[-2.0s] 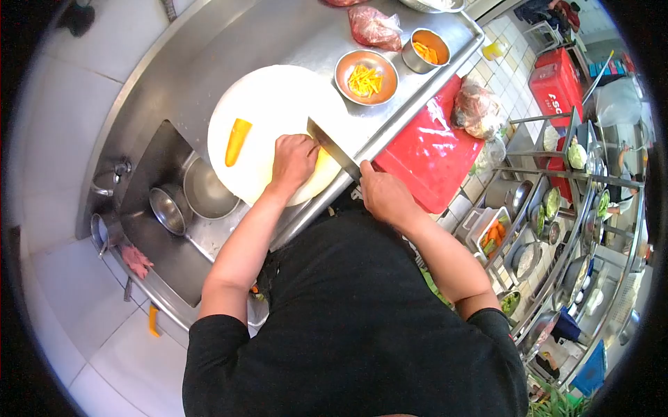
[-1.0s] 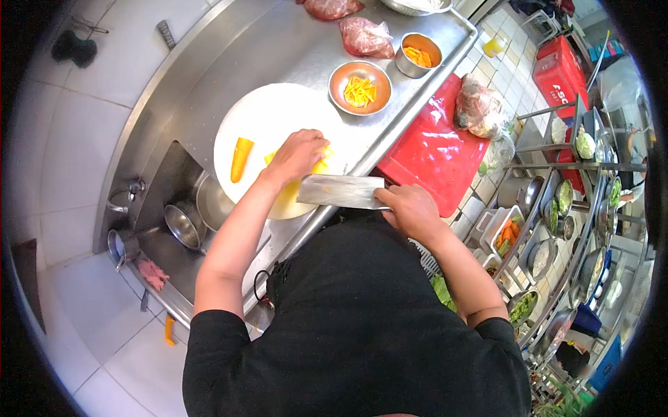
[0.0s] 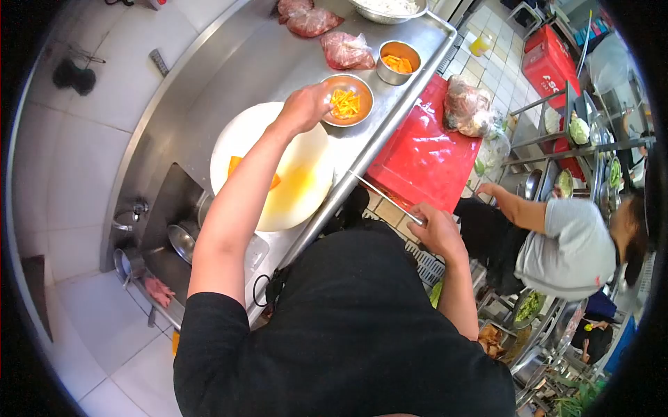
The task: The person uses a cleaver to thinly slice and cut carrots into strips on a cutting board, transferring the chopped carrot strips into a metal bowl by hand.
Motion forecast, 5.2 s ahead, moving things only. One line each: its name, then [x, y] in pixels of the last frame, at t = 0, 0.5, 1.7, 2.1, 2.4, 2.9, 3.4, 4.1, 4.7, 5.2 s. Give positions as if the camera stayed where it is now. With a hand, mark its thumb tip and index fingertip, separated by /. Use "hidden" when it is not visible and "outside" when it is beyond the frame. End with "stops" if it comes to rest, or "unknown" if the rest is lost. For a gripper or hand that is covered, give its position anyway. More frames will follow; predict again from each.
steel cleaver: [388, 199] [390, 209] [376, 216] [368, 190] [366, 182] [366, 183] [364, 183] [324, 171] [312, 163] [310, 164]
short peeled carrot chunk: [273, 181] [271, 181] [278, 199] [292, 187] [293, 182] [303, 181] [294, 180] stops
left hand: [332, 102]/[327, 83] [274, 188]/[268, 165] [296, 195]/[273, 184] [286, 188]/[275, 188] [286, 194]/[286, 159] [305, 196]/[291, 165] [295, 182]/[287, 178] [300, 196]/[289, 177] [299, 197]/[287, 183] [299, 198]/[287, 184]
right hand: [413, 223]/[417, 212] [411, 234]/[417, 225] [398, 242]/[402, 229] [391, 212]/[391, 206] [387, 203]/[385, 199] [384, 204]/[381, 201] [382, 203]/[380, 201] [344, 193]/[342, 192] [331, 185]/[330, 180] [330, 184]/[329, 179]

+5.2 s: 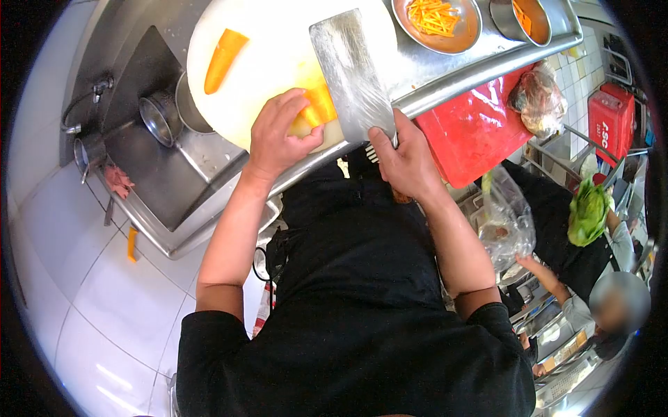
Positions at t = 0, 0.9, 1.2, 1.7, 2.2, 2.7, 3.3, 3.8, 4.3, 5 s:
steel cleaver: [354, 80] [354, 84] [357, 94] [356, 95] [353, 97] [350, 98] [349, 99] [347, 99] [357, 105] [345, 122]
left hand: [315, 120]/[305, 98] [314, 119]/[306, 98] [314, 119]/[307, 98] [313, 119]/[307, 97] [314, 118]/[307, 95] [314, 118]/[306, 95] [316, 118]/[306, 95] [315, 116]/[305, 93] [316, 117]/[304, 96] [322, 117]/[314, 88]
right hand: [373, 127]/[372, 112] [375, 130]/[385, 124] [378, 140]/[386, 130] [378, 141]/[380, 121] [379, 142]/[386, 130] [372, 144]/[386, 138] [371, 145]/[387, 139] [371, 144]/[386, 137] [388, 146]/[394, 129] [383, 177]/[390, 171]

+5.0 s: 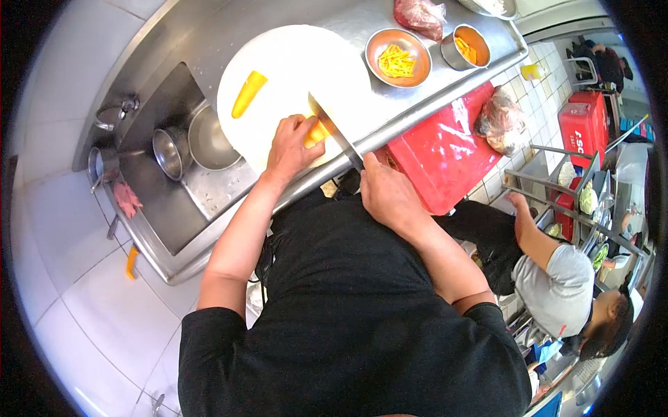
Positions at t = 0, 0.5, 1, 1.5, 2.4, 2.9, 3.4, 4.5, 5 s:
steel cleaver: [337, 133] [336, 129] [341, 132] [341, 132] [342, 133] [351, 133] [365, 128] [373, 141] [349, 136]
short peeled carrot chunk: [317, 131] [319, 131] [319, 131] [319, 131] [318, 128] [307, 131] [297, 129] [283, 118] [283, 118]
left hand: [319, 139]/[314, 117] [320, 137]/[316, 114] [320, 137]/[318, 114] [322, 138]/[319, 113] [322, 136]/[322, 112] [317, 137]/[315, 114] [296, 139]/[296, 114] [320, 123]/[324, 112] [322, 129]/[324, 121]
right hand: [366, 171]/[371, 167] [369, 175]/[371, 168] [371, 171]/[373, 166] [373, 168]/[373, 162] [365, 168]/[362, 157] [355, 175]/[354, 167] [381, 177]/[376, 158] [389, 172]/[393, 167] [379, 177]/[382, 168]

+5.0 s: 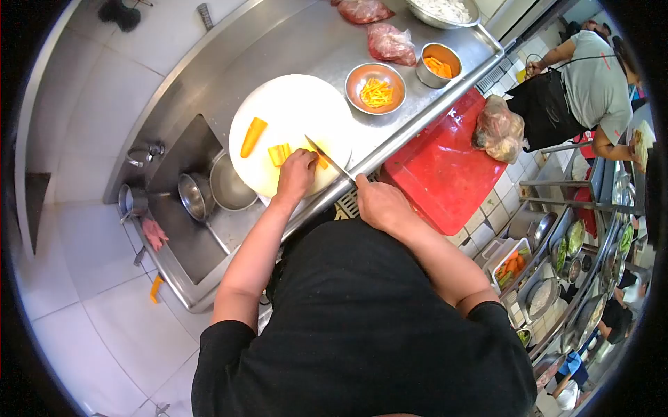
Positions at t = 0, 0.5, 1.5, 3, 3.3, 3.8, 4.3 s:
steel cleaver: [332, 161] [330, 158] [331, 161] [352, 182] [350, 186] [372, 194] [423, 190]
right hand: [362, 192]/[365, 185] [364, 183]/[365, 179] [363, 188]/[358, 179] [377, 194]/[378, 184] [378, 200]/[378, 190] [404, 218]/[406, 202] [438, 226]/[444, 216]

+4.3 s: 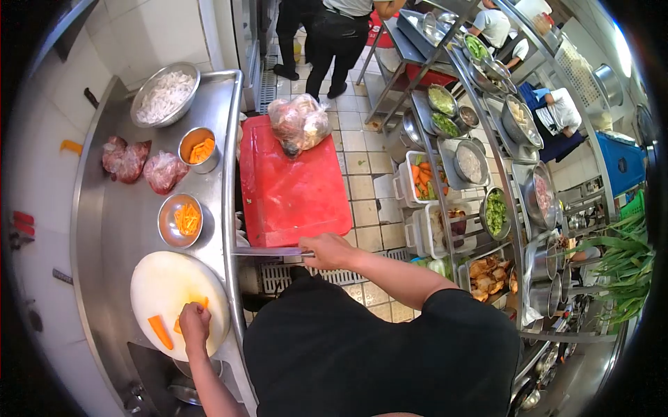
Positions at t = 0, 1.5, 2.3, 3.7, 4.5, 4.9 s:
steel cleaver: [269, 251] [361, 237] [369, 252] [207, 296] [193, 320] [193, 319]
short peeled carrot chunk: [177, 326] [177, 326] [177, 326] [195, 321] stops
bunch of thin carrot strips: [200, 302] [185, 286] hidden hidden hidden hidden
left hand: [204, 309]/[200, 309] [182, 279]/[182, 282] [182, 317]/[163, 304] [200, 317]/[184, 315] stops
right hand: [308, 258]/[303, 246] [368, 252]/[372, 251] [374, 265]/[380, 265] [242, 298]/[241, 291] [230, 324]/[225, 316] [230, 322]/[227, 317]

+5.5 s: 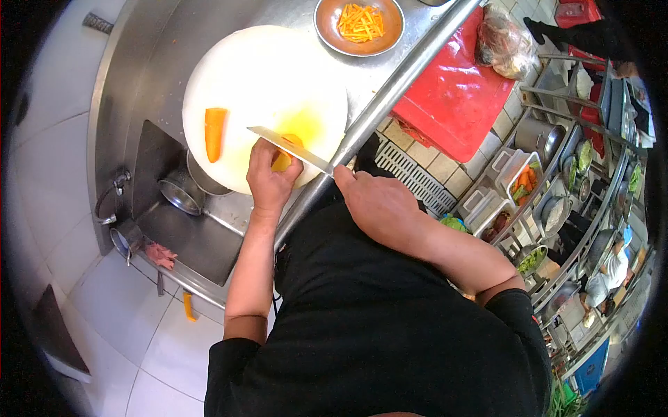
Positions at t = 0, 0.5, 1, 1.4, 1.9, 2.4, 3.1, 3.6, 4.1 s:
steel cleaver: [294, 151] [287, 143] [305, 137] [363, 132] [364, 144] [315, 137] [313, 129] [307, 133] [302, 131]
left hand: [295, 152]/[280, 134] [295, 152]/[281, 135] [282, 172]/[261, 162] [293, 136]/[281, 125] [302, 135]/[304, 125] [309, 138]/[303, 126] [309, 138]/[300, 126] [304, 137]/[300, 130] [303, 137]/[301, 131]
right hand: [354, 189]/[352, 181] [343, 179]/[341, 172] [350, 166]/[356, 159] [395, 165]/[402, 156] [396, 171]/[401, 162] [369, 165]/[367, 153] [364, 160]/[361, 145] [357, 159]/[354, 144] [355, 160]/[354, 146]

